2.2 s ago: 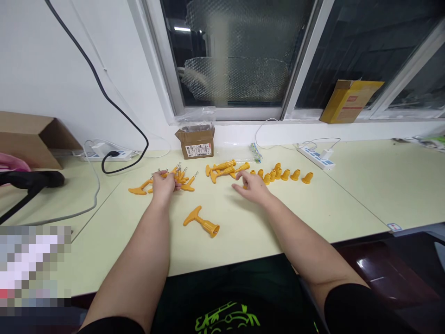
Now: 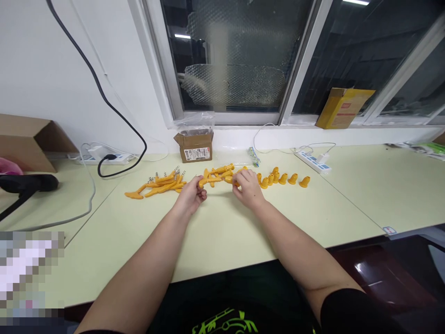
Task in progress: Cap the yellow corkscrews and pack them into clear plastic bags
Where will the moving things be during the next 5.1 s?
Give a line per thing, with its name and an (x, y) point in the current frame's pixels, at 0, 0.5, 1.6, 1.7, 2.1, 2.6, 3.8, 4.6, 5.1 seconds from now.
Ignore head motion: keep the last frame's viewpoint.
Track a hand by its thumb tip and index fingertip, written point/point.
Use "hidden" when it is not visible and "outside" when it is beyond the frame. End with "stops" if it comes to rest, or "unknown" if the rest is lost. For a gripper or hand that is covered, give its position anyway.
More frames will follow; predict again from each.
yellow T-handle corkscrew: (207, 181) (176, 174) (165, 176) (165, 176) (165, 176) (165, 176) (165, 176) (165, 176) hidden
yellow corkscrew cap: (232, 179) (258, 170) (253, 191) stops
yellow T-handle corkscrew: (214, 179) (214, 179) (214, 179) (214, 179) (212, 190) (212, 194) (212, 185) (213, 191) (192, 172)
yellow corkscrew cap: (227, 175) (227, 175) (227, 175) (227, 175) (220, 185) (225, 189) (235, 186) (234, 187) (245, 177)
left hand: (204, 176)/(197, 185) (170, 167)/(172, 176) (189, 180)/(188, 175) (209, 187)/(211, 179) (217, 195)/(218, 187) (216, 196)/(219, 187) (220, 187)/(209, 176) (214, 188)/(209, 182) (196, 174)/(193, 170)
right hand: (237, 185)/(233, 185) (252, 171)/(252, 168) (249, 183)/(255, 181) (247, 180)/(251, 180) (232, 194)/(235, 194) (231, 193)/(230, 186) (232, 184)/(235, 185) (231, 190)/(230, 189) (240, 181)/(241, 174)

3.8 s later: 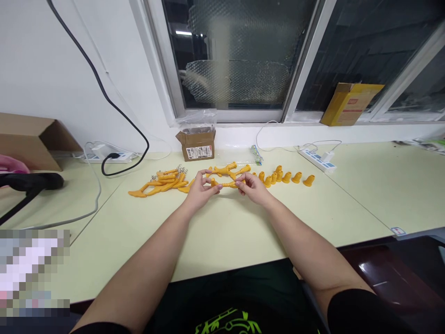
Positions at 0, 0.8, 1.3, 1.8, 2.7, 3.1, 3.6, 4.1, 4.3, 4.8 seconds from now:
yellow T-handle corkscrew: (214, 184) (215, 190) (194, 170) (181, 176) hidden hidden hidden hidden hidden hidden
yellow corkscrew cap: (237, 185) (236, 185) (247, 176) (256, 180) (268, 186) stops
yellow T-handle corkscrew: (212, 170) (212, 170) (212, 170) (212, 170) (212, 170) (212, 170) (214, 190) (219, 196) (217, 196) (217, 188)
yellow corkscrew cap: hidden hidden hidden (224, 171) (224, 171) (224, 171) (227, 180) (230, 191) (233, 192) (239, 185)
left hand: (222, 185)/(211, 174) (216, 187)/(211, 181) (198, 173)/(194, 168) (183, 177)/(184, 172) (202, 186)/(205, 180) (216, 188)/(216, 180) (216, 192)/(219, 186) (219, 200)/(223, 201) (219, 199)/(223, 201) (223, 192)/(223, 186)
right hand: (235, 182)/(238, 183) (233, 188)/(232, 188) (242, 179)/(244, 173) unknown

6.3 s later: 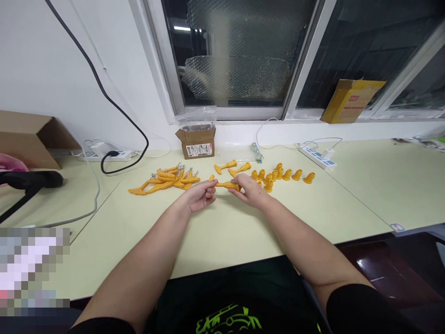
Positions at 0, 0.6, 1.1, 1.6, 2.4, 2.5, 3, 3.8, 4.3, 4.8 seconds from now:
yellow T-handle corkscrew: (213, 184) (217, 175) (214, 181) (217, 179) (180, 171) (171, 181) (150, 226) (166, 199) stops
yellow corkscrew cap: (235, 186) (242, 177) (241, 180) (243, 178) (263, 163) (280, 155) (297, 199) (293, 197) stops
yellow T-handle corkscrew: (234, 173) (234, 173) (234, 173) (234, 173) (234, 173) (234, 173) (234, 173) (234, 173) (234, 173) (213, 198)
yellow corkscrew cap: (245, 167) (245, 167) (245, 167) (245, 167) (245, 167) (245, 167) (245, 167) (245, 167) (245, 167) (222, 197)
left hand: (219, 180)/(215, 184) (217, 177)/(217, 174) (211, 175)/(209, 173) (219, 185)/(218, 172) (184, 174)/(176, 173) (176, 188)/(166, 187) (150, 234)/(149, 229) (168, 200)/(167, 197) (215, 200)/(216, 199) (216, 198)/(221, 191)
right hand: (230, 191)/(232, 187) (241, 175)/(245, 177) (236, 183)/(239, 179) (239, 178)/(242, 176) (260, 166)/(266, 160) (274, 162)/(280, 156) (293, 202)/(297, 199) (239, 197)/(236, 190) (218, 190)/(222, 184) (218, 196)/(213, 192)

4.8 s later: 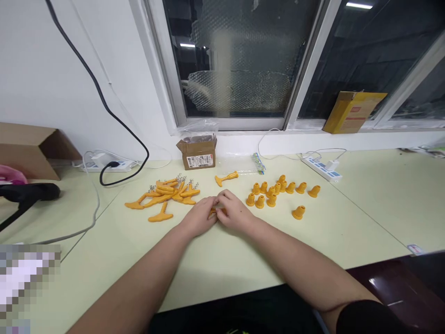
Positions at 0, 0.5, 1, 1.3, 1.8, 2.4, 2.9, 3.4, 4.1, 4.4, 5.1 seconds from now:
yellow T-handle corkscrew: (213, 212) (209, 201) (205, 200) (206, 198) (206, 194) (181, 191) (120, 252) (145, 224) stops
yellow corkscrew cap: (223, 212) (230, 203) (228, 200) (231, 199) (234, 198) (256, 184) (320, 205) (309, 205) stops
yellow T-handle corkscrew: (220, 180) (220, 180) (220, 180) (220, 180) (220, 180) (220, 180) (220, 180) (220, 180) (220, 180) (220, 179) (215, 188)
left hand: (217, 213)/(222, 205) (216, 201)/(213, 193) (205, 196)/(208, 196) (204, 198)/(201, 204) (203, 201)/(200, 185) (185, 187)/(184, 185) (132, 254)/(125, 244) (143, 229)/(145, 219) (221, 208)/(223, 193) (225, 192)/(225, 185) (216, 191)/(222, 188)
right hand: (219, 211)/(214, 207) (224, 203)/(226, 205) (228, 204)/(223, 204) (228, 203)/(225, 199) (229, 202)/(229, 196) (252, 188)/(259, 182) (319, 204)/(323, 199) (314, 220)/(324, 211) (252, 251)/(249, 246) (252, 254)/(249, 248) (240, 191)/(236, 180)

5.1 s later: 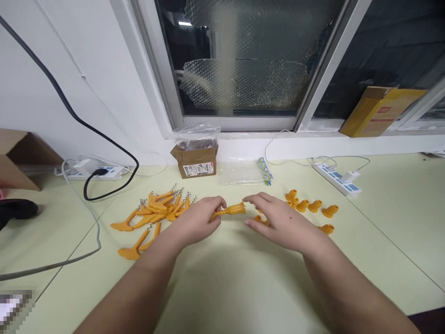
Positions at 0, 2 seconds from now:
yellow T-handle corkscrew: (216, 213) (180, 263)
yellow corkscrew cap: (236, 209) (346, 263)
left hand: (217, 217)/(225, 211) (181, 269)/(189, 255)
right hand: (248, 224)/(242, 206) (344, 257)/(348, 255)

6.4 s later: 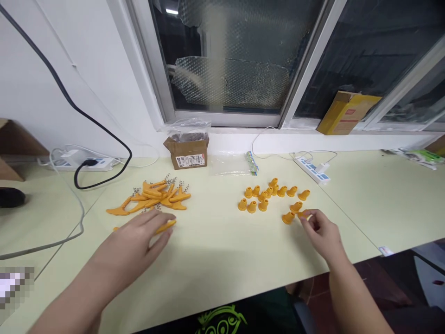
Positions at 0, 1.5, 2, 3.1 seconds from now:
yellow T-handle corkscrew: (164, 226) (213, 221) (200, 208) (190, 203)
yellow corkscrew cap: (304, 215) (222, 224) (222, 216) (226, 203)
left hand: (168, 230)/(169, 221) (215, 224)/(216, 224) (198, 199)/(200, 203) (202, 203)/(190, 201)
right hand: (303, 218)/(305, 217) (224, 228)/(220, 221) (221, 224)/(216, 218) (230, 205)/(230, 199)

